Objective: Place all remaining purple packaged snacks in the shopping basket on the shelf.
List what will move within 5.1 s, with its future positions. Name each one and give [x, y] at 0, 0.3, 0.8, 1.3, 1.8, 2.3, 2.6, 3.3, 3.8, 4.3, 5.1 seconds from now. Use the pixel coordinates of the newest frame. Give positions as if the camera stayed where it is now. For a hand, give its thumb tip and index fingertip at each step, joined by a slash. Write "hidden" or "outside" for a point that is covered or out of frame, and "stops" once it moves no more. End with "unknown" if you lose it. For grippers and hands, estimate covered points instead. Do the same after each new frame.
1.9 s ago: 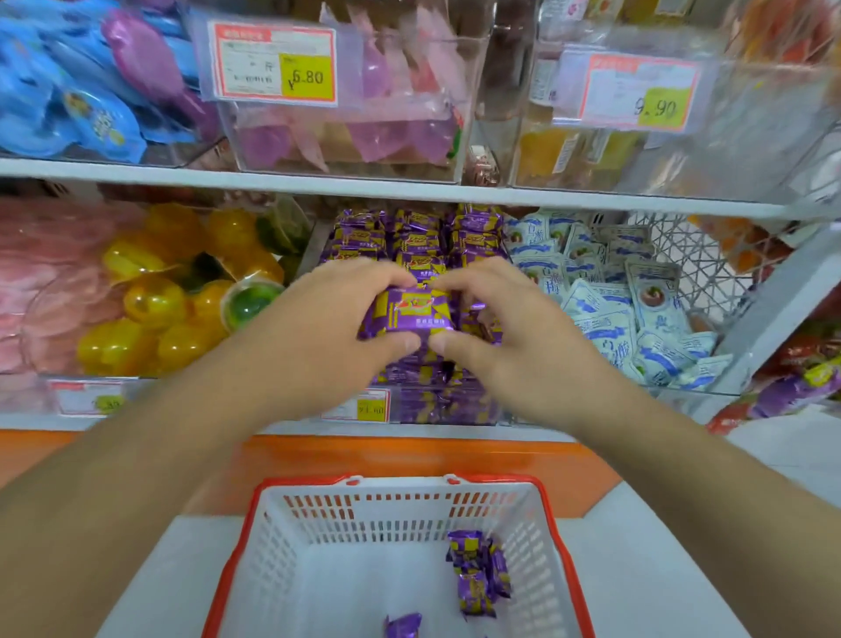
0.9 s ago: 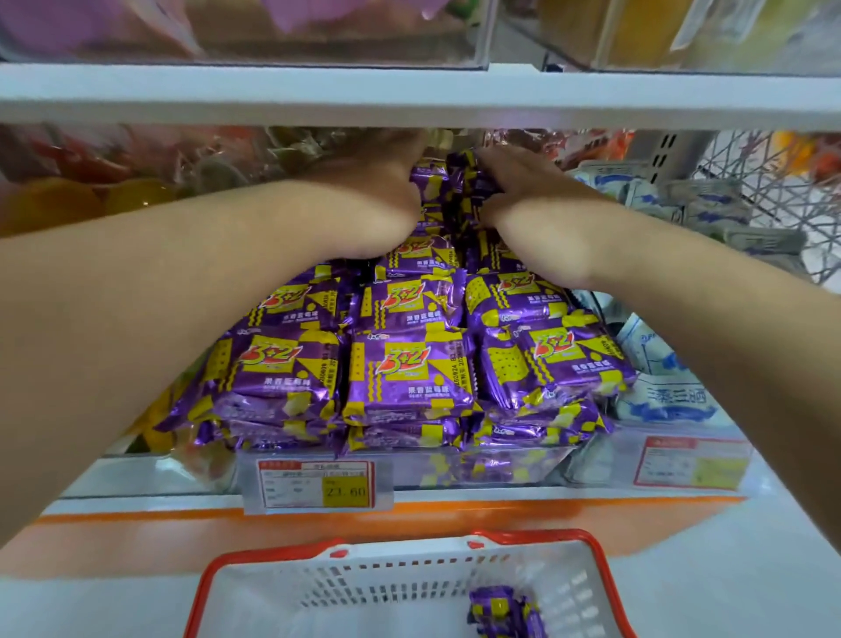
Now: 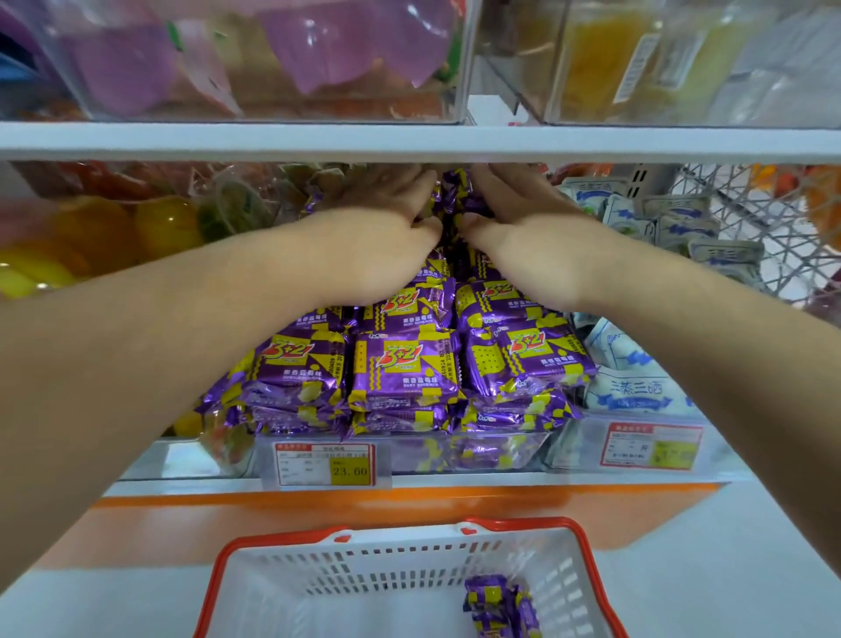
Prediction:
purple and yellow snack packet: hidden outside outside outside outside outside outside [371, 482] [327, 240] [345, 195] hidden
left hand: [443, 213]/[430, 160] [514, 364]/[491, 249] outside outside outside outside outside/[467, 555] [350, 521]/[358, 370] [307, 251]/[305, 198] [323, 202]/[325, 160] [361, 219]/[362, 181]
right hand: [462, 209]/[468, 157] [566, 338]/[548, 249] outside/[620, 601] outside/[612, 602] outside/[609, 597] outside/[523, 568] outside/[488, 558] [384, 517]/[398, 385] [405, 262]/[417, 194] [387, 217]/[387, 156] [389, 218]/[401, 166]

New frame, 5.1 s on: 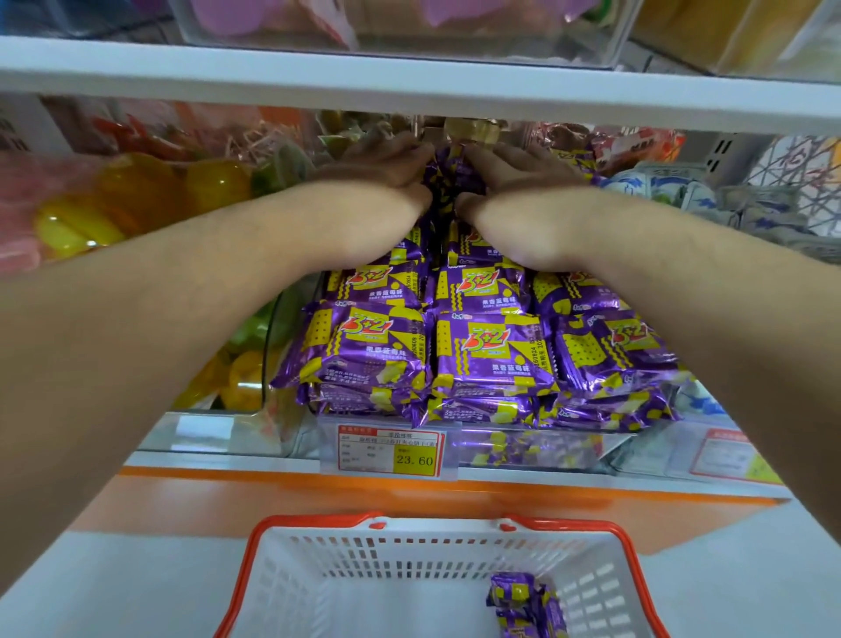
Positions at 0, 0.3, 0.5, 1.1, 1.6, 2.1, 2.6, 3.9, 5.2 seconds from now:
purple and yellow snack packet: [518, 626] [518, 626] [518, 626] [518, 626] [518, 626] outside outside [605, 213] [619, 183]
left hand: [430, 190]/[427, 150] [437, 185]/[442, 128] [445, 225]/[435, 147] outside/[571, 631] outside outside/[522, 619] outside [597, 247]/[591, 160] [635, 251]/[610, 192]
right hand: [457, 191]/[469, 136] [463, 184]/[475, 126] [485, 208]/[500, 134] outside/[680, 610] outside/[642, 635] outside/[639, 634] outside [615, 221]/[619, 172] [654, 233]/[644, 210]

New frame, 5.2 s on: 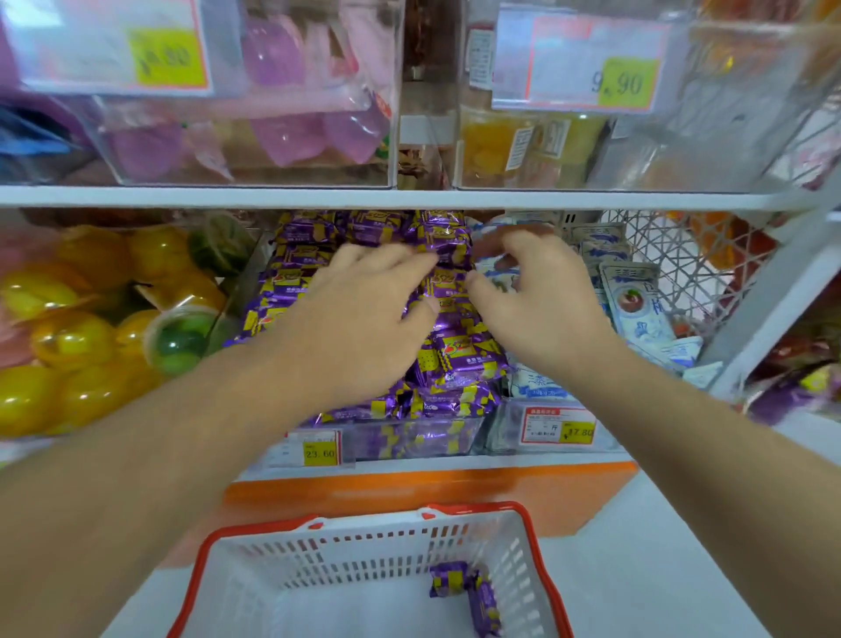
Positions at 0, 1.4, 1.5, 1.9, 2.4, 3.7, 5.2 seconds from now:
purple and yellow snack packet: [449, 579] [457, 584] [453, 592] [434, 634] [418, 552] [380, 242] [372, 254]
left hand: [440, 290]/[439, 248] [448, 621]/[461, 566] [438, 615]/[455, 565] outside/[431, 616] [427, 591]/[416, 519] [371, 250]/[368, 213] [440, 326]/[422, 265]
right hand: [472, 274]/[470, 257] [505, 626]/[525, 553] [504, 628]/[524, 552] outside/[523, 560] [461, 612]/[444, 503] [426, 278]/[429, 224] [460, 314]/[456, 260]

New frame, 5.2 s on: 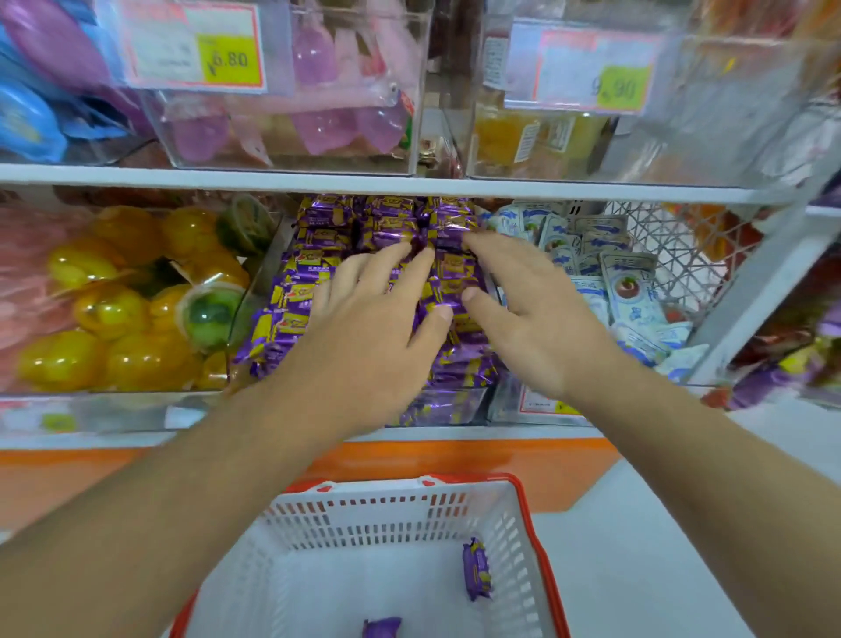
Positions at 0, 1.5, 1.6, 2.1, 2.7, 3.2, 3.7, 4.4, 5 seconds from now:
purple and yellow snack packet: [476, 568] [470, 571] [465, 563] [453, 559] [465, 573] [436, 562] [427, 442] [316, 283] [326, 232]
left hand: [449, 298]/[433, 245] [469, 593]/[459, 553] [464, 593]/[449, 546] [422, 621]/[423, 561] [449, 582]/[454, 566] [422, 583]/[445, 550] [400, 469]/[421, 389] [315, 299]/[310, 247] [322, 238]/[315, 195]
right hand: [467, 290]/[463, 242] [498, 562]/[504, 511] [498, 565]/[505, 511] [495, 574]/[502, 508] [489, 579]/[504, 528] [500, 567]/[508, 517] [432, 486]/[412, 433] [351, 319]/[362, 238] [378, 254]/[374, 211]

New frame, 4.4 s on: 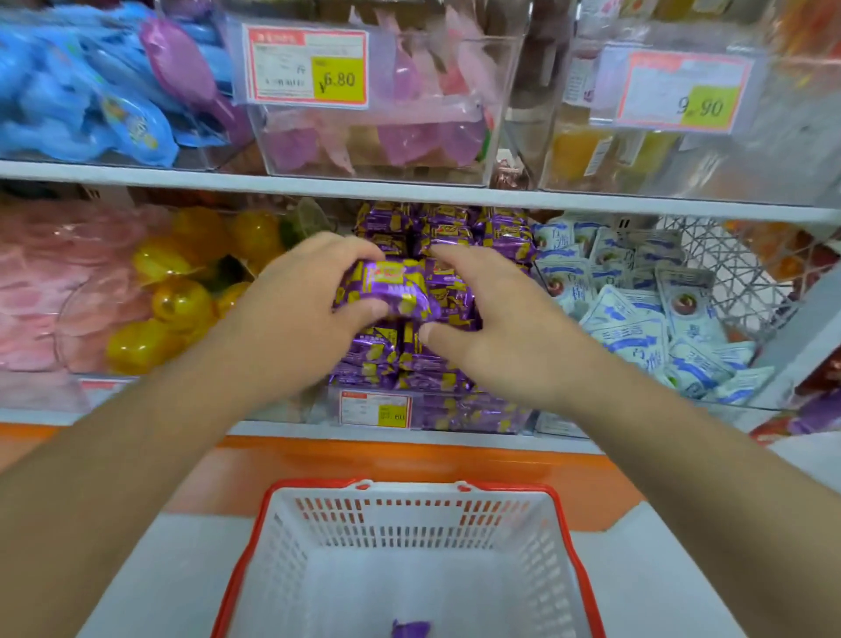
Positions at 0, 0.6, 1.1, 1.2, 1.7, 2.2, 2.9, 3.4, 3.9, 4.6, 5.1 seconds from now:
purple and yellow snack packet: [389, 288] [389, 239] [396, 239] [397, 238] [383, 241] stops
purple and yellow snack packet: outside outside outside outside outside outside outside outside [489, 514] [454, 437] [462, 377]
purple and yellow snack packet: [410, 630] [410, 630] [410, 630] [410, 630] [410, 630] [410, 630] outside outside [386, 633] stops
left hand: [387, 303]/[384, 253] [385, 245]/[380, 203] [397, 252]/[400, 229] [400, 250]/[402, 231] [418, 306]/[432, 280] [446, 615]/[439, 568] outside outside [484, 540]/[504, 489] [477, 420]/[453, 373] [487, 367]/[428, 355]
right hand: [422, 324]/[433, 246] [440, 263]/[435, 220] [434, 270]/[428, 224] [433, 270]/[429, 225] [463, 316]/[459, 264] [540, 584]/[535, 530] [536, 611]/[553, 556] [537, 613]/[552, 556] [500, 480]/[482, 490] [471, 402]/[465, 331] [477, 421]/[498, 364]

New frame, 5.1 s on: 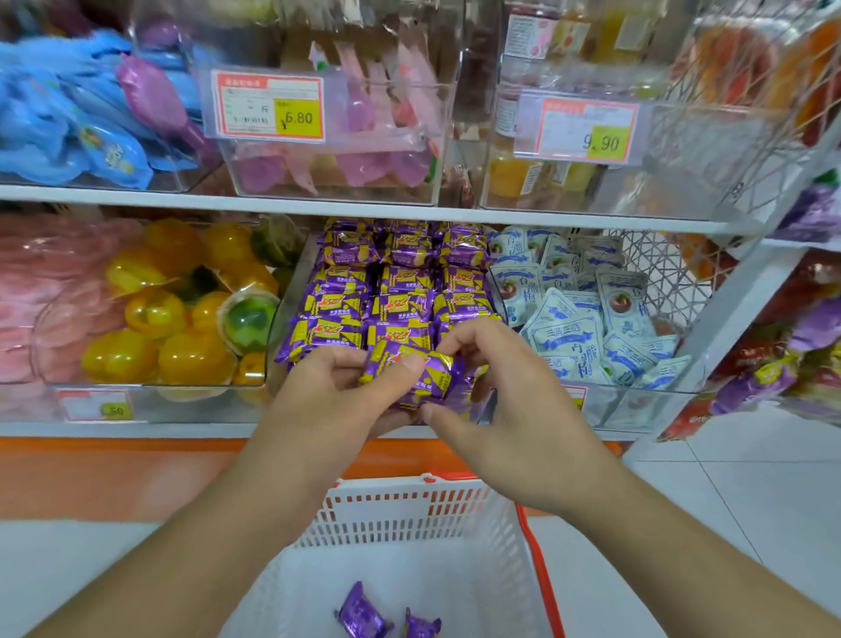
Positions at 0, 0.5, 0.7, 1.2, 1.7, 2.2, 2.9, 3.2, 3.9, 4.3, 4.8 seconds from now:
purple and yellow snack packet: [409, 372] [471, 269] [470, 272] [470, 278] stops
purple and yellow snack packet: [420, 626] [420, 626] [420, 626] [420, 626] [420, 626] [420, 626] [433, 626] [437, 625] [441, 407] [433, 337] [415, 372]
left hand: [429, 363]/[385, 355] [459, 278]/[453, 273] [460, 278]/[454, 260] [455, 273]/[465, 254] [460, 363]/[473, 334] [444, 604]/[429, 565] outside [447, 632]/[444, 600] [465, 453]/[437, 355] [423, 368]/[426, 381] [403, 360]/[408, 341]
right hand: [424, 410]/[441, 361] [481, 284]/[486, 253] [483, 283]/[477, 256] [483, 286]/[473, 263] [532, 332]/[523, 321] [510, 567]/[525, 512] [488, 589]/[522, 522] [493, 597]/[523, 524] [479, 436]/[447, 362] [409, 387]/[454, 332] [444, 360]/[461, 338]

